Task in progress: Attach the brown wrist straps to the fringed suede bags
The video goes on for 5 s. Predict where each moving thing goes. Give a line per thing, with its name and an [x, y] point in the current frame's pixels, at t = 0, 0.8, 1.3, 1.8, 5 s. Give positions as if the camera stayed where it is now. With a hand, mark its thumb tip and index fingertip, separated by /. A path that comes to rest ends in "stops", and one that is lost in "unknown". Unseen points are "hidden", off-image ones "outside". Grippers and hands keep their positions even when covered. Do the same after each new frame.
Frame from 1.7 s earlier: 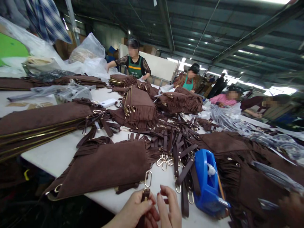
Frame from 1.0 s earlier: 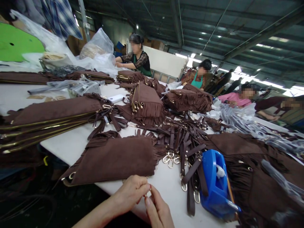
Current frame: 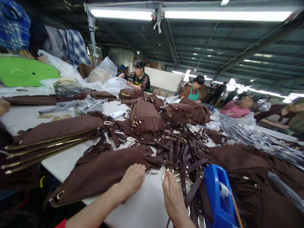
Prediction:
brown fringed suede bag: [105, 171] [101, 176] [103, 177] [103, 178] [68, 128]
brown wrist strap with clasp: [167, 179] [145, 183] [144, 183] [147, 190] hidden
left hand: [142, 173]/[144, 175] [138, 183]/[139, 190] [138, 183]/[139, 189] [140, 185]/[142, 187] unknown
right hand: [168, 176]/[163, 175] [145, 184]/[142, 181] [146, 185]/[143, 182] [148, 192]/[145, 187] [163, 191]/[162, 188]

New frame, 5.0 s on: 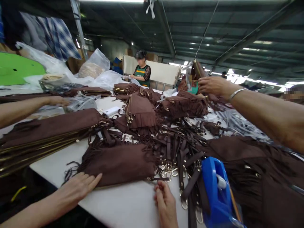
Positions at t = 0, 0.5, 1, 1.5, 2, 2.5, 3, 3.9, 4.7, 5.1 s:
brown wrist strap with clasp: hidden hidden [182, 168] [186, 184] [177, 197] [176, 210] [174, 224] outside [177, 214] [177, 215]
right hand: [160, 188]/[159, 185] [154, 194]/[149, 194] [182, 178]/[183, 176] [174, 183]/[174, 181] [165, 199]/[165, 191] [147, 225]/[147, 206] [143, 217]/[140, 205] [158, 206]/[156, 200] [153, 188]/[151, 189] [154, 186]/[151, 187]

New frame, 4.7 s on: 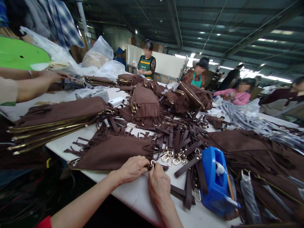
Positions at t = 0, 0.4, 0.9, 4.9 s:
brown fringed suede bag: [114, 153] [114, 153] [115, 153] [56, 109]
left hand: [144, 168]/[148, 168] [148, 166]/[147, 169] [148, 163]/[146, 166] [154, 168]/[158, 174]

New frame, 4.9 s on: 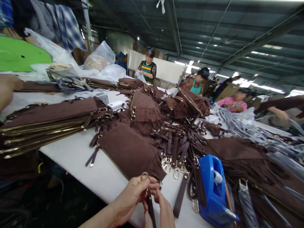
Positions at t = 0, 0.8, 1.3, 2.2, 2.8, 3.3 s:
brown fringed suede bag: [129, 151] [129, 151] [129, 151] [123, 152] [123, 153] [123, 155]
brown wrist strap with clasp: [150, 204] [138, 201] [153, 200] [155, 182] [153, 222] [151, 224]
left hand: [153, 177]/[156, 182] [142, 187]/[140, 204] [139, 184]/[140, 188] [146, 170]/[143, 171] [150, 171]/[144, 174] [156, 167]/[151, 171]

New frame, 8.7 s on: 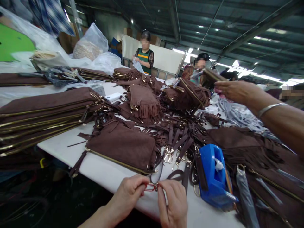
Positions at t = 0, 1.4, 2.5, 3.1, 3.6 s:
brown wrist strap with clasp: [175, 176] [183, 216] [187, 218] [189, 214] [179, 197]
left hand: [146, 186]/[150, 189] [148, 169]/[151, 170] [141, 177]/[149, 171] [148, 165]/[147, 167] [146, 165]/[149, 166]
right hand: [160, 191]/[157, 185] [158, 185]/[153, 183] [162, 184]/[157, 182] [161, 176]/[156, 172] [155, 166]/[152, 166]

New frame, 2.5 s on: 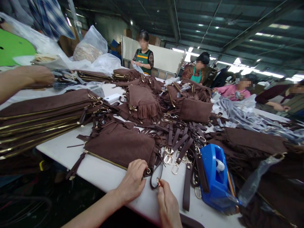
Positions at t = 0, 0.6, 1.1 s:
brown wrist strap with clasp: [186, 221] [189, 217] [179, 198]
left hand: [139, 178]/[148, 172] [147, 166]/[147, 167] [145, 165]/[148, 166]
right hand: [161, 186]/[156, 182] [160, 177]/[155, 172] [154, 167]/[152, 166]

